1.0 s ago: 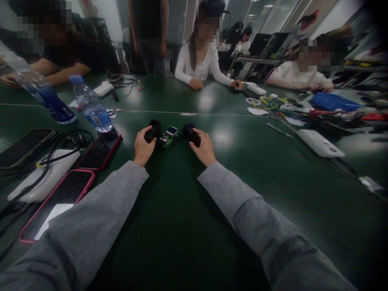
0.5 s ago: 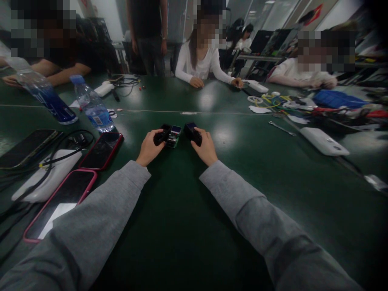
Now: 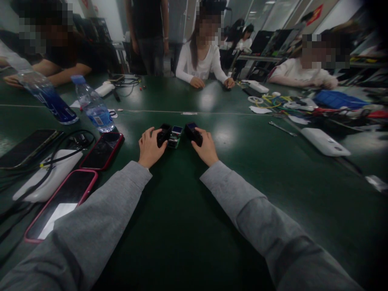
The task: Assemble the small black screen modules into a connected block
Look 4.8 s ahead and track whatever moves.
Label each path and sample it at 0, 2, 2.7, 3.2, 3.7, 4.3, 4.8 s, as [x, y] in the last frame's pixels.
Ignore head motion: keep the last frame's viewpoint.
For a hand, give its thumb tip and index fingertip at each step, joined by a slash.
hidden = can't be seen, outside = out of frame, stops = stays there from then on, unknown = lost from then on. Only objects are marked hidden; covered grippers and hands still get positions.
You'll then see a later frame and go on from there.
black module casing: [193, 134] [194, 134] [202, 133] [198, 127] [194, 135] [190, 135] [190, 135]
left hand: [165, 142]/[162, 131] [166, 147]/[171, 134] [174, 147]/[179, 141] [162, 150]/[161, 131] [162, 148]/[164, 134] stops
right hand: [194, 142]/[196, 129] [194, 142]/[196, 129] [202, 141]/[205, 129] [198, 136]/[201, 123] [192, 140]/[197, 130] [194, 136]/[192, 131] [192, 138]/[191, 130]

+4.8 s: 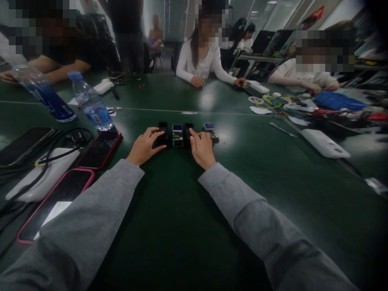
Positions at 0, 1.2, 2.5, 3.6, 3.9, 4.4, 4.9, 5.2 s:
circuit board with small screen: [210, 132] [210, 132] [210, 132] [210, 132] [210, 132] [201, 136] stops
left hand: [163, 147]/[164, 132] [163, 144]/[159, 125] [161, 144]/[164, 131] stops
right hand: [191, 137]/[190, 130] [190, 138]/[189, 131] [189, 139]/[187, 131] [190, 137]/[191, 126] [207, 136]/[217, 123] [199, 148]/[203, 135] [194, 148]/[197, 135] [195, 148]/[197, 136]

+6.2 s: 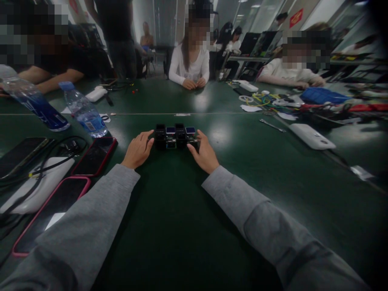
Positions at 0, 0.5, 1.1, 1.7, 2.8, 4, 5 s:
left hand: [153, 139]/[153, 131] [150, 139]/[152, 133] [153, 141]/[154, 134] [148, 141]/[154, 134] [148, 118]/[157, 118] [153, 119]/[160, 120] [157, 120]/[162, 119]
right hand: [189, 145]/[198, 130] [195, 140]/[197, 133] [193, 141]/[193, 135] [196, 139]/[195, 135] [203, 119]/[191, 121] [201, 119]/[188, 122] [198, 121]/[189, 123]

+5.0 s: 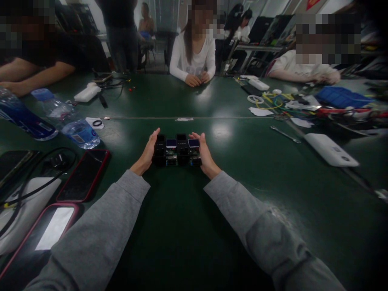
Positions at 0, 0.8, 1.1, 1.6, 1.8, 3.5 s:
left hand: [155, 133]/[161, 128] [155, 133]/[161, 129] [156, 133]/[159, 128] [141, 135]/[143, 128] [145, 144]/[149, 135] [147, 156]/[148, 147]
right hand: [203, 135]/[191, 133] [202, 135]/[191, 133] [201, 135]/[190, 133] [220, 139]/[212, 135] [207, 145]/[204, 137] unknown

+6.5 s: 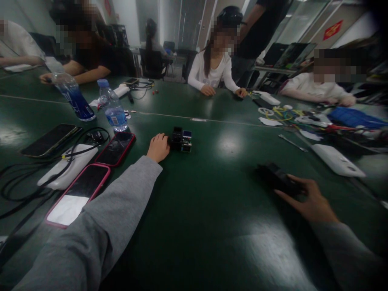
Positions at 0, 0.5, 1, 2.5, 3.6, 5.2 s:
circuit board with small screen: [187, 141] [187, 141] [187, 141] [195, 141] [197, 140] hidden
black module casing: [283, 181] [172, 166] stops
left hand: [167, 144]/[168, 137] [167, 144]/[168, 138] [167, 145]/[169, 138] [172, 146]/[179, 140] stops
right hand: [277, 192]/[286, 178] [184, 170]/[181, 152] [200, 142]/[199, 136] [188, 153]/[195, 136] [196, 150]/[197, 142] unknown

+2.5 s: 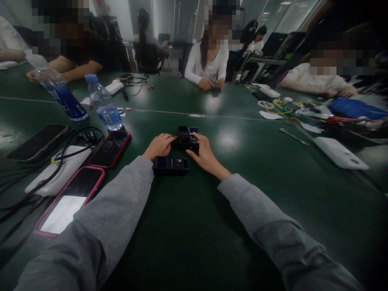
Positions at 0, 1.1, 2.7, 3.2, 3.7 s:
circuit board with small screen: [193, 138] [196, 138] hidden hidden [382, 215]
right hand: [187, 151]/[193, 133] [195, 147]/[195, 139] unknown

